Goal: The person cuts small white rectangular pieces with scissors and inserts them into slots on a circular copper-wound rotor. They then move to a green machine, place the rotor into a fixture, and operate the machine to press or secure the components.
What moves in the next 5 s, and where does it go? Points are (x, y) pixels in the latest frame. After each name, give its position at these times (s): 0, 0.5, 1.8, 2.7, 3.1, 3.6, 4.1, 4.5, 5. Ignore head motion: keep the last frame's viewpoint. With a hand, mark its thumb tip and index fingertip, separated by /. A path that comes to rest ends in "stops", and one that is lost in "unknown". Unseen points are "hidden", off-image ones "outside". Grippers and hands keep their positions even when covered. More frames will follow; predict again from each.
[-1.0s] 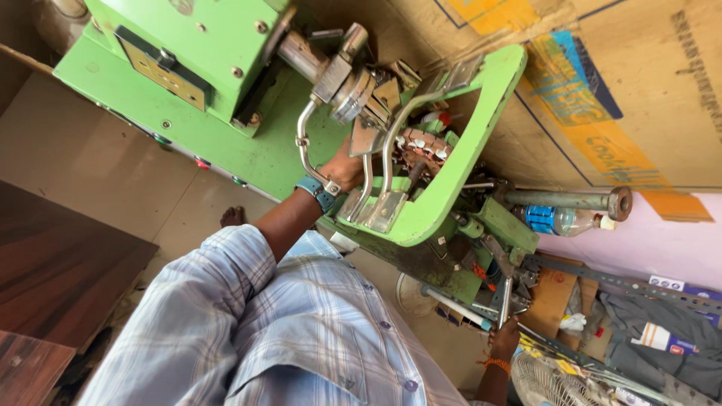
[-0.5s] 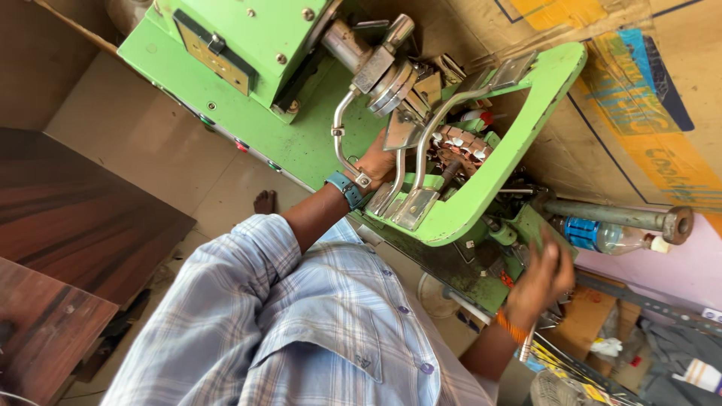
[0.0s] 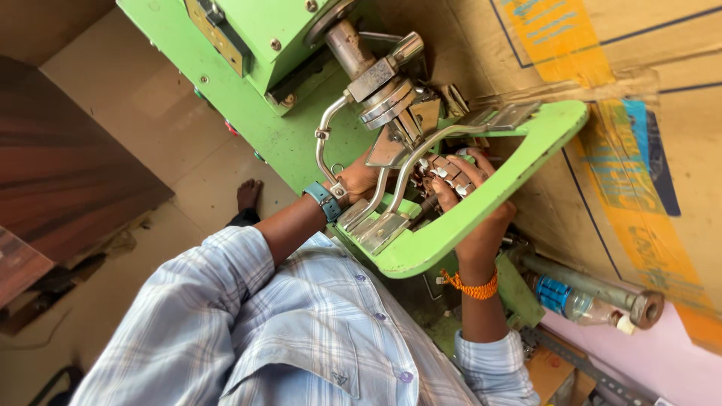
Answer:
round slotted copper rotor: (453, 175) (452, 174) (440, 180) stops
steel lever handle: hidden hidden (480, 372) (468, 362) (472, 363) (472, 365) (464, 355) (471, 361) (471, 361)
left hand: (397, 160)/(398, 143) (389, 148)/(383, 124) (380, 148)/(385, 150) (317, 142)/(322, 142) (384, 302)/(388, 293) (428, 228)/(455, 231) (423, 219)/(423, 220) (415, 356)/(432, 348) (294, 180)/(309, 165)
right hand: (438, 178)/(454, 157) (426, 177)/(443, 159) (481, 372)/(454, 367) (448, 367)/(431, 359) (440, 352)/(427, 347) (415, 352)/(428, 346) (413, 344)/(415, 346) (470, 367)/(473, 362) (451, 307)/(451, 298)

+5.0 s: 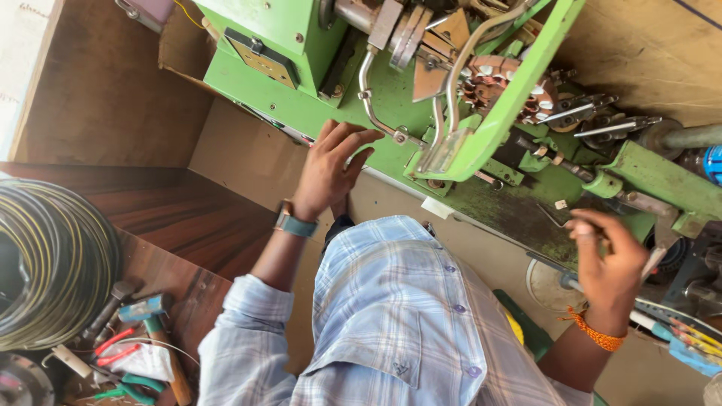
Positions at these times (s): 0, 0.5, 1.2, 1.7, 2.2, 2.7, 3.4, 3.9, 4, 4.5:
left hand: (368, 153)/(375, 133) (399, 175)/(404, 158) (343, 139)/(352, 140) (417, 179)/(421, 162) (414, 185)/(428, 178) (450, 126)/(449, 119) (456, 137)/(445, 126) (447, 130)/(443, 118) (426, 100)/(430, 91) outside
right hand: (585, 223)/(582, 215) (553, 237)/(551, 228) (553, 233)/(550, 227) (554, 220)/(552, 214) (572, 238)/(560, 236) (556, 226)/(545, 218) (498, 135)/(505, 118) (535, 111)/(533, 115) (589, 103)/(587, 108) (617, 1)/(619, 4)

